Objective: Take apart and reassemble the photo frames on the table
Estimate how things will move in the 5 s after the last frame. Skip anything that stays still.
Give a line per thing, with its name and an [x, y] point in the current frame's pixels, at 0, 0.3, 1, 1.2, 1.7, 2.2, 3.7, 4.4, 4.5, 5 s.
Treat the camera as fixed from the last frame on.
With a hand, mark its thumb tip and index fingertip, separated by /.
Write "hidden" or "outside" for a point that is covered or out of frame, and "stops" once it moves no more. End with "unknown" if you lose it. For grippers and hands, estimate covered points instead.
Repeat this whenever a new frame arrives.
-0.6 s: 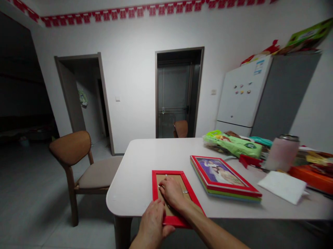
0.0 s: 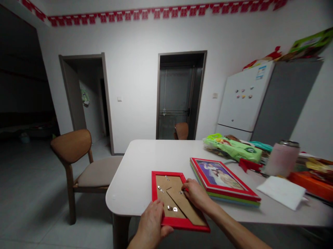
brown backing board with stand: [174, 197] [174, 197] [170, 195] [170, 196] [171, 188] [135, 193] [129, 193] stops
photo of couple in red dress and dark suit: hidden hidden hidden hidden hidden [173, 195] [155, 194] [155, 195] [154, 193] [167, 185]
right hand: [186, 190]/[182, 191] [185, 190]/[181, 194] [167, 178]/[165, 177] [169, 186]/[168, 180] [174, 189]/[171, 187] [187, 193]/[185, 188] [194, 196]/[191, 189] [166, 192]/[164, 188] [163, 188]/[160, 186] [177, 184]/[173, 176]

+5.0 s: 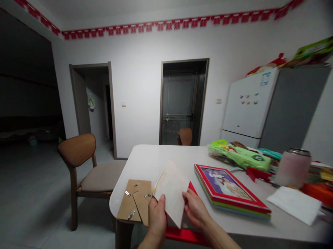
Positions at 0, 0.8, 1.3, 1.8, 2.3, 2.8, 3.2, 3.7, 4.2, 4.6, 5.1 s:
red picture frame: [182, 211] [180, 208] [180, 208] [180, 208] [177, 205] [177, 206] [177, 206] [174, 205] [176, 206] [177, 208] [177, 211]
brown backing board with stand: [136, 201] [136, 201] [138, 198] [165, 202] [178, 202] [177, 204] [177, 204] [175, 203] [174, 203] [175, 204] [174, 209]
photo of couple in red dress and dark suit: [172, 192] [179, 207] [178, 198] [178, 198] hidden hidden hidden hidden hidden hidden hidden
left hand: [163, 192]/[164, 187] [174, 233]/[169, 208] [128, 223]/[130, 203] [163, 227]/[162, 205] [181, 234]/[174, 214] [182, 245]/[174, 218] [181, 243]/[172, 211] [181, 244]/[170, 210] [179, 246]/[170, 213] [178, 248]/[172, 214] outside/[171, 221]
right hand: [182, 192]/[177, 184] [189, 198]/[191, 198] [138, 219]/[140, 201] [181, 215]/[172, 199] [191, 220]/[183, 209] [189, 201]/[185, 200] [191, 201]/[185, 201] [183, 231]/[178, 232] [188, 243]/[178, 232] [169, 203]/[162, 200] [169, 191]/[166, 190]

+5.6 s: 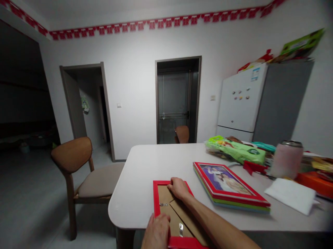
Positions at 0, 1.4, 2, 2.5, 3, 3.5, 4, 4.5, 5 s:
red picture frame: [178, 212] [226, 170] [191, 165] [176, 164] [183, 175] [183, 175] [174, 167] [210, 191] [195, 228]
brown backing board with stand: [177, 210] hidden hidden hidden hidden hidden hidden hidden [193, 226]
photo of couple in red dress and dark suit: hidden [224, 169] [190, 164] [175, 163] [182, 172] [182, 172] [174, 166] hidden hidden
stack of colorful picture frames: [227, 183] [227, 183] [193, 174] [179, 172] [191, 182] stops
left hand: outside/[175, 221] [219, 178]/[213, 172] unknown
right hand: [170, 184]/[171, 186] [241, 171]/[238, 169] [206, 174]/[204, 172] [191, 169]/[191, 167] [183, 162]/[186, 139] [196, 139]/[192, 161] [177, 184]/[174, 176] [223, 188]/[214, 176] [213, 221]/[200, 206]

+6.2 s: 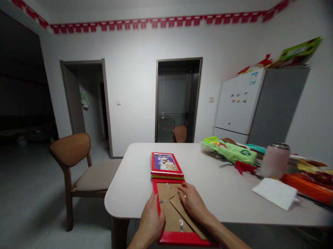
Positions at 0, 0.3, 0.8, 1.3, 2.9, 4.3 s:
brown backing board with stand: [177, 208] [175, 208] [174, 206] [172, 204] hidden [131, 197]
photo of couple in red dress and dark suit: hidden hidden hidden hidden [180, 205] [157, 205]
left hand: [160, 212]/[157, 193] [160, 212]/[159, 192] [161, 208]/[158, 192] [164, 204]/[160, 193] unknown
right hand: [180, 191]/[177, 189] [169, 185]/[167, 186] [161, 198]/[161, 197] [183, 222]/[177, 217] [197, 199]/[195, 197] [196, 196]/[196, 199]

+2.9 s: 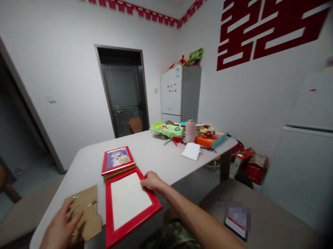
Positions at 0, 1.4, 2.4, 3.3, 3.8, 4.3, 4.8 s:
red picture frame: [130, 199] [138, 198] [130, 199] stops
brown backing board with stand: hidden [77, 219] [77, 219] [77, 219] [77, 219] [77, 217] [108, 207]
photo of couple in red dress and dark suit: [129, 199] [102, 214] [119, 197] [131, 196] [131, 194] [130, 192] [130, 192]
right hand: [144, 184]/[144, 182] [145, 181]/[146, 183] [133, 181]/[129, 176] [139, 179]/[134, 173] [135, 185]/[136, 179] [76, 240]/[88, 217] [116, 217]/[109, 206]

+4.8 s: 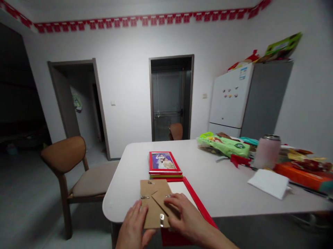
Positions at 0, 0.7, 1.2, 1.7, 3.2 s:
brown backing board with stand: [158, 203] [179, 205] stops
left hand: [147, 228]/[146, 207] [187, 248]/[178, 217] [188, 248]/[178, 219] [189, 248]/[178, 220] outside/[174, 215]
right hand: [171, 216]/[163, 203] [194, 210]/[187, 203] [196, 201]/[189, 199] [196, 203]/[190, 205] outside/[189, 240]

